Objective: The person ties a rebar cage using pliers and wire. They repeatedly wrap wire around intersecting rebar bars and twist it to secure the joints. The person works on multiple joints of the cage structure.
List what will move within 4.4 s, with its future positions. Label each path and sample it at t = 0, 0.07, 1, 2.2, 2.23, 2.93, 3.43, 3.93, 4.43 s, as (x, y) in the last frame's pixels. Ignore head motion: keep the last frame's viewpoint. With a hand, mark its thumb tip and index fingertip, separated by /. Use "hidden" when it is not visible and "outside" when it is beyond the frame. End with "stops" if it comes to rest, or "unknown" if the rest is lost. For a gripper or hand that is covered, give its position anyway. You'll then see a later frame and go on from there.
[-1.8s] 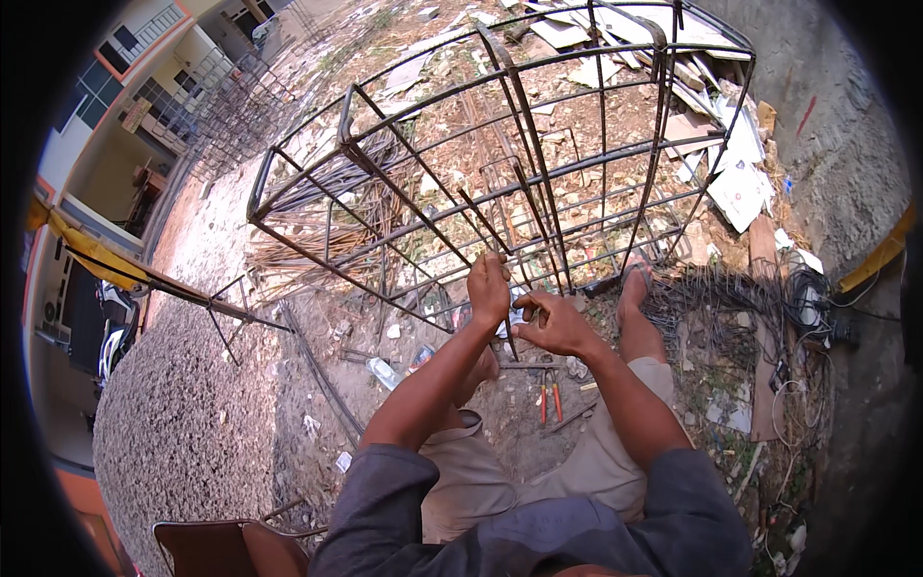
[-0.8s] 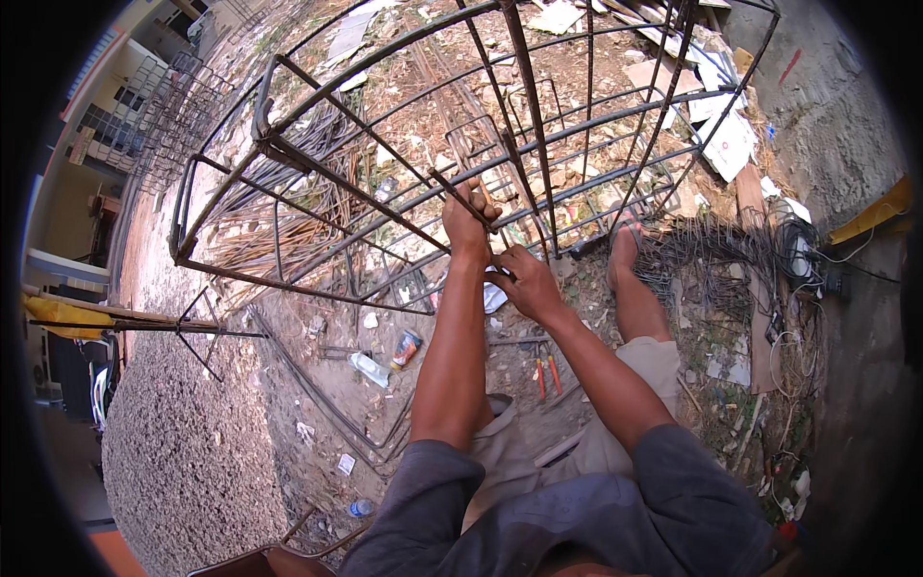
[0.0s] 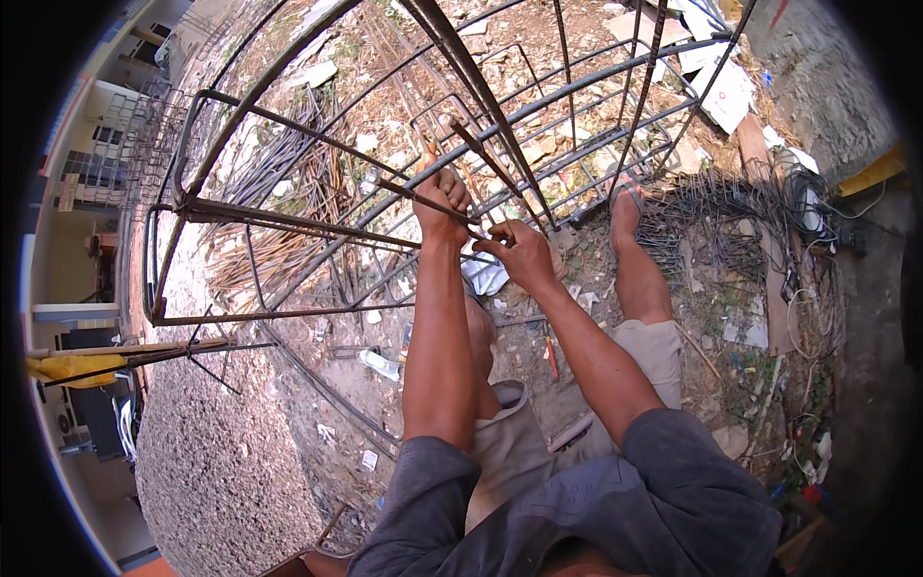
left hand: (428, 158)/(436, 176) (429, 158)/(436, 176) (425, 150)/(439, 166) (421, 150)/(443, 166) (422, 150)/(444, 160) (431, 142)/(443, 160) (430, 142)/(444, 161) (443, 144)/(451, 158) (436, 141)/(450, 158)
right hand: (478, 245)/(496, 235) (479, 245)/(497, 234) (507, 249)/(517, 241) (526, 255)/(521, 237) (528, 254)/(521, 233) (520, 230)/(491, 205) (471, 236)/(476, 215) (464, 227)/(472, 217) (486, 236)/(490, 215)

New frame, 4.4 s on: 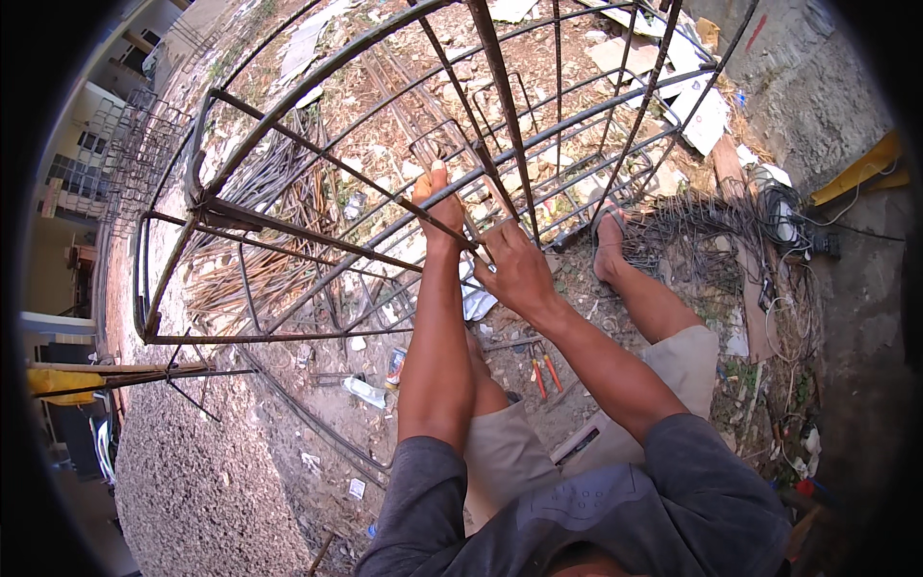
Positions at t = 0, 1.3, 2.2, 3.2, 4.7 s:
bent rebar rod: (460, 239) (459, 239) (454, 240) (458, 241) (439, 247)
left hand: (433, 165)/(446, 183) (430, 165)/(442, 186) (426, 167)/(439, 189) (426, 166)/(441, 187) (419, 176)/(426, 182)

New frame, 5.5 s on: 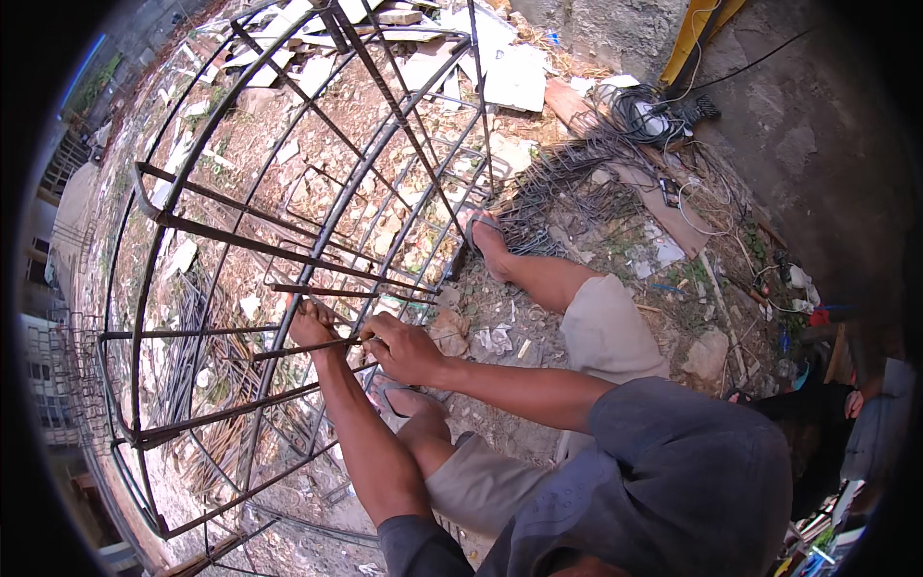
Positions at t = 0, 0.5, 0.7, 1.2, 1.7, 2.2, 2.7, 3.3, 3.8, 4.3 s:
bent rebar rod: (339, 343) (363, 319) (365, 320) (358, 327) (353, 297) (353, 297) (353, 297) (344, 343) (351, 331) (343, 327)
rebar cage: (296, 263) (296, 263) (296, 263) (296, 263) (295, 243) (294, 267) (302, 249) (284, 247) (280, 241) (272, 244)
left hand: (292, 292)/(304, 294) (325, 291)/(334, 305) (331, 291)/(338, 303) (319, 308)/(326, 313) (354, 356)/(335, 352) (368, 363)/(343, 361) (375, 363)/(342, 359) (391, 381)/(349, 372) (391, 374)/(349, 365) (394, 368)/(352, 356)
right hand: (372, 341)/(372, 333) (373, 337)/(368, 327) (374, 338)/(366, 325) (375, 329)/(370, 321) (386, 312)/(379, 294) (384, 297)/(384, 281) (415, 304)/(408, 270) (553, 313)/(547, 281) (534, 325)/(527, 297) (532, 331)/(524, 302)

